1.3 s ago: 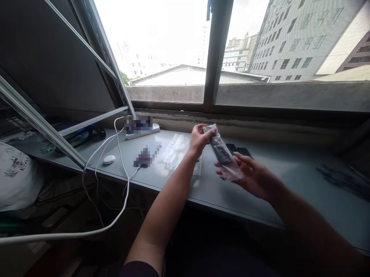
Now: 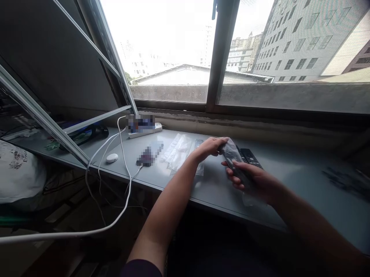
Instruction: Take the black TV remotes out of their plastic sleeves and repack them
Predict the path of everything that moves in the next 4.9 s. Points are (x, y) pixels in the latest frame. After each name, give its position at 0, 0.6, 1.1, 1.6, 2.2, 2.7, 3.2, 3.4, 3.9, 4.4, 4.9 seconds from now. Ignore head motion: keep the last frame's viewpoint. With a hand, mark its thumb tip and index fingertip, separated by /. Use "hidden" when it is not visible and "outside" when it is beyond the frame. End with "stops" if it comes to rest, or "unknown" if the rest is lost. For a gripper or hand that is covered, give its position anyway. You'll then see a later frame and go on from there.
clear plastic sleeve: (238, 168) (237, 163) (236, 162) (234, 159) (232, 156) (230, 155) (229, 152) (229, 150) (228, 149) (225, 144) (221, 141)
left hand: (234, 137)/(229, 149) (231, 136)/(221, 148) (231, 137)/(221, 150) (233, 137)/(222, 151) (232, 138)/(220, 150) (232, 139)/(223, 149) (234, 140)/(222, 152) (234, 140)/(223, 151) (238, 142)/(226, 154) (237, 142)/(225, 153) (231, 138)/(224, 148)

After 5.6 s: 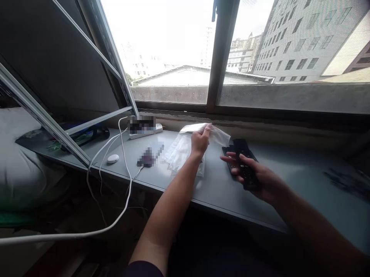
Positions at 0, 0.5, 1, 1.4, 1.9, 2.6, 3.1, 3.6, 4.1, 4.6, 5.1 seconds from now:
black TV remote: (246, 164) (252, 160) (250, 161) (252, 161) (254, 161) (252, 162) (245, 168) (251, 163) (251, 163) (245, 167) (249, 165)
clear plastic sleeve: (207, 130) (223, 142) (215, 137) (217, 137) (218, 137) (206, 142) (214, 144) (223, 144) (218, 139) (214, 144) (224, 147)
left hand: (209, 125)/(212, 125) (226, 133)/(230, 136) (195, 124)/(200, 125) (208, 127)/(208, 129) (213, 137)/(212, 132) (208, 129)/(213, 120) (211, 126)/(223, 123) (219, 129)/(222, 130) (219, 140)/(220, 129) (226, 135)/(229, 121) (220, 126)/(229, 131)
right hand: (238, 156)/(230, 154) (247, 150)/(236, 146) (244, 153)/(235, 149) (246, 153)/(236, 148) (247, 153)/(238, 149) (244, 153)/(235, 151) (236, 161)/(228, 158) (241, 157)/(236, 153) (242, 156)/(234, 151) (234, 162)/(228, 158) (239, 158)/(233, 154)

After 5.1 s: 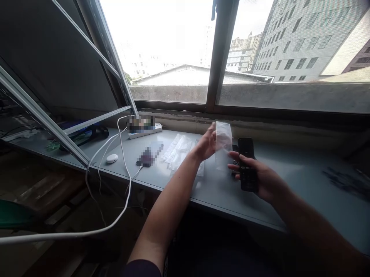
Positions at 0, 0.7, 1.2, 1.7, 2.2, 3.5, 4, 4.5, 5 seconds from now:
black TV remote: (248, 165) (246, 166) (243, 167) (232, 155) (234, 153) (227, 153) (226, 148) (227, 158) (231, 150)
clear plastic sleeve: (224, 146) (189, 146) (179, 151) stops
left hand: (220, 126)/(229, 130) (191, 134)/(188, 128) (210, 127)/(212, 129) (226, 131)/(225, 125) (218, 129)/(223, 138) (211, 135)/(215, 140) (209, 136)/(212, 141) stops
right hand: (238, 158)/(232, 154) (236, 159)/(229, 156) (243, 153)/(229, 155) (230, 144)/(219, 147) (232, 147)/(223, 143) (227, 154)/(225, 149) (220, 158)/(220, 151) (221, 161)/(218, 153) (235, 143)/(227, 150)

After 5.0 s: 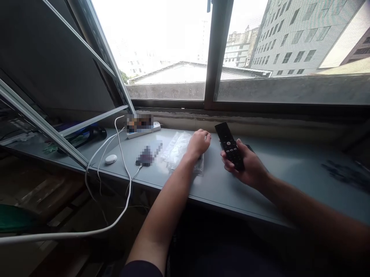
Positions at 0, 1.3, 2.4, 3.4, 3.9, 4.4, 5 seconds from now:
black TV remote: (230, 146) (227, 156) (224, 157) (218, 154) (210, 153) (212, 144) (218, 145)
right hand: (234, 139)/(226, 147) (217, 160)/(216, 153) (219, 153)/(219, 139) (207, 176)/(205, 162) (205, 174)/(204, 161) (205, 170)/(203, 157) (211, 168)/(209, 156)

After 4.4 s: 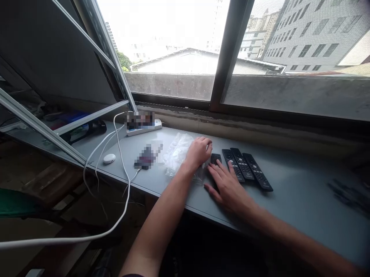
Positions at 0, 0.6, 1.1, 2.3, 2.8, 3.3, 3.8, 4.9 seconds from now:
black TV remote: (218, 169) (224, 170) (226, 173) (223, 182) stops
black TV remote: hidden hidden hidden (200, 170) (206, 164) (229, 170) (237, 182) (236, 182)
clear plastic sleeve: (198, 173) (198, 173) (198, 173) (198, 173) (205, 166) (228, 170) (237, 185) (237, 184)
left hand: (211, 144)/(213, 144) (209, 145)/(211, 145) (209, 145)/(211, 145) (207, 153)/(205, 141) (214, 152)/(201, 133) (227, 145)/(217, 132) (232, 147)/(230, 153) (229, 144)/(225, 153)
right hand: (206, 185)/(204, 168) (212, 182)/(210, 167) (211, 185)/(213, 164) (215, 184)/(218, 163) (221, 178)/(219, 160) (233, 164)/(224, 159) (227, 171)/(223, 172) (225, 173)/(221, 174)

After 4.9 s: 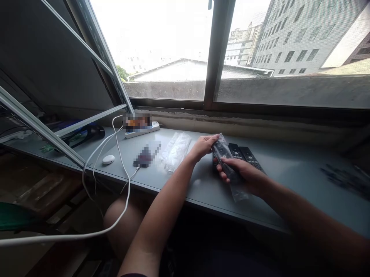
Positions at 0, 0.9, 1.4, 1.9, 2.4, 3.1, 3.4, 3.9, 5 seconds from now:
clear plastic sleeve: (231, 167) (229, 161) (225, 157) (222, 152) (221, 151) (217, 146) (212, 138) (212, 142) (209, 138)
left hand: (221, 133)/(219, 143) (222, 134)/(216, 145) (220, 134)/(214, 145) (216, 134)/(214, 144) (221, 138)/(218, 146) (222, 138)/(222, 147) (217, 134)/(218, 140) (223, 139)/(222, 147) (212, 130)/(214, 132)
right hand: (220, 159)/(216, 161) (223, 155)/(217, 159) stops

